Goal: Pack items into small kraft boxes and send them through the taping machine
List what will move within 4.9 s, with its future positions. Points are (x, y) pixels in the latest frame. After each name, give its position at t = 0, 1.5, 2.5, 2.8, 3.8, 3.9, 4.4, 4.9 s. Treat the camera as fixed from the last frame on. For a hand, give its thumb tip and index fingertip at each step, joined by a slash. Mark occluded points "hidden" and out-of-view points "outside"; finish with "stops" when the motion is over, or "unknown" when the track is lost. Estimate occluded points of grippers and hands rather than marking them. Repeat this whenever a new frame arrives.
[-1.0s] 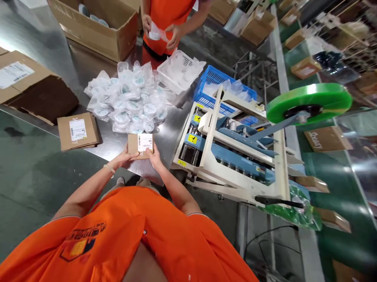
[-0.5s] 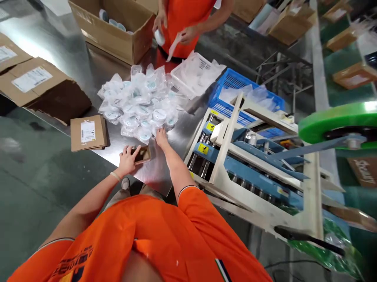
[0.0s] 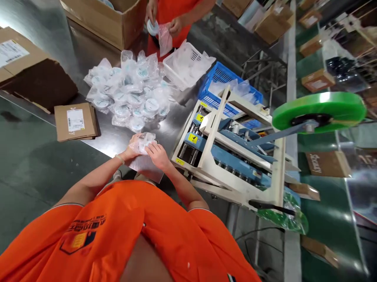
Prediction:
small kraft box with white label: (141, 151) (147, 146) (195, 125) (194, 126) hidden hidden hidden hidden
small kraft box with white label: (74, 121) (74, 121) (74, 121) (74, 121) (74, 121) (80, 122) (130, 146) (142, 149)
left hand: (148, 152)/(143, 136) (145, 147)/(146, 139) (193, 131)/(195, 118) (189, 131)/(190, 116) (74, 128)/(65, 132) (74, 130)/(68, 135) (116, 142)/(117, 140) (145, 141)/(142, 145)
right hand: (150, 152)/(145, 147) (153, 149)/(153, 139) (161, 152)/(163, 149) (163, 153)/(166, 150) (107, 128)/(107, 128) unknown

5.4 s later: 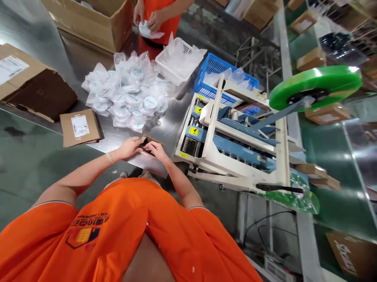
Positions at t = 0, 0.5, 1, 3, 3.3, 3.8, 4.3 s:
small kraft box with white label: (148, 146) (145, 145) (133, 142) (147, 141) (146, 141) (155, 136) (197, 117)
left hand: (143, 149)/(143, 147) (149, 144)/(140, 132) (135, 149)/(126, 134) (140, 142)/(140, 136) (145, 143)/(143, 138) (154, 145)/(146, 133) (193, 126)/(192, 113)
right hand: (145, 144)/(145, 149) (142, 154)/(148, 140) (141, 137)/(138, 138) (154, 148)/(149, 149) (154, 143)/(151, 138) (162, 142)/(160, 136) (166, 147)/(168, 144)

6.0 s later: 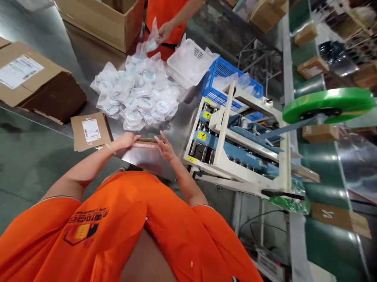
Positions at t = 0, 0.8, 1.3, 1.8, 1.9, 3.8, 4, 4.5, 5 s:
small kraft box with white label: (145, 143) (158, 144) (152, 142) (151, 140) (154, 142) (156, 144) (155, 142) (162, 142) (206, 122)
right hand: (157, 145)/(153, 140) (158, 144)/(153, 146) (150, 152)/(154, 137) (157, 126)/(156, 125) (157, 126)/(156, 125) (158, 148)/(157, 149) (158, 145)/(156, 139) (165, 145)/(164, 138) (171, 149)/(173, 146)

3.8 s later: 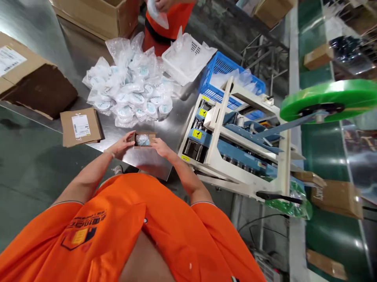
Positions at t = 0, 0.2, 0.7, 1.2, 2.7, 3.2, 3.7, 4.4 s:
small kraft box with white label: (144, 140) (144, 139) (148, 140) (197, 120) hidden hidden (312, 177) (312, 177)
small kraft box with white label: (80, 126) (80, 126) (80, 126) (80, 126) (147, 146) (144, 136) stops
left hand: (138, 142)/(137, 133) (143, 140)/(141, 134) (145, 146)/(142, 131) (196, 126)/(195, 113) (137, 146)/(140, 146) unknown
right hand: (149, 145)/(148, 146) (150, 142)/(148, 136) (158, 142)/(157, 135) (165, 147)/(167, 143) (154, 144)/(154, 146) (141, 151)/(139, 149) unknown

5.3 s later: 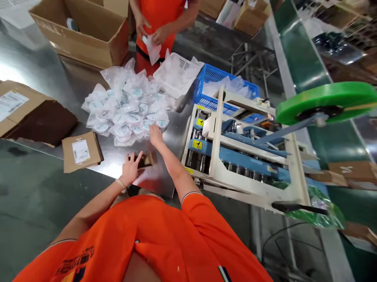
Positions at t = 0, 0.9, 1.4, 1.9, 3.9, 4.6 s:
small kraft box with white label: (81, 151) (81, 151) (81, 151) (81, 151) (74, 154) (135, 164)
round white item in plastic bag: (151, 125) (149, 147) (148, 159) (147, 159) hidden hidden
left hand: (141, 167)/(138, 151) (150, 164)/(145, 159) (149, 166)/(149, 161) (143, 162)/(142, 155) (83, 166)/(80, 166) (135, 155)/(129, 163)

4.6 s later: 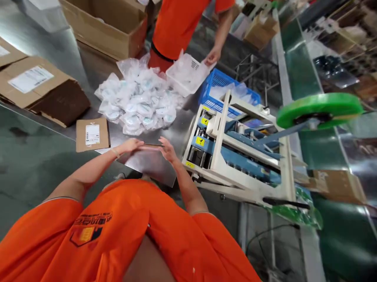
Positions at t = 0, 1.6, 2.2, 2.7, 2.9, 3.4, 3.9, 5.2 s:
small kraft box with white label: (151, 146) (159, 138) (159, 142) (161, 147) (162, 148) (163, 148) (159, 147) (199, 125)
round white item in plastic bag: hidden (172, 118) (172, 112) (160, 141) (158, 146) (162, 147) (158, 147) hidden
left hand: (145, 142)/(138, 150) (155, 144)/(145, 135) (152, 153)/(151, 141) (160, 153)/(155, 136) (159, 152)/(157, 145) (158, 153)/(159, 151) (150, 144)/(149, 139) (190, 132)/(191, 121)
right hand: (157, 148)/(155, 143) (157, 144)/(160, 138) (171, 120)/(168, 115) (159, 152)/(155, 149) (154, 149)/(153, 148) (171, 146)/(168, 145) (165, 154)/(160, 153) (169, 153)/(171, 149)

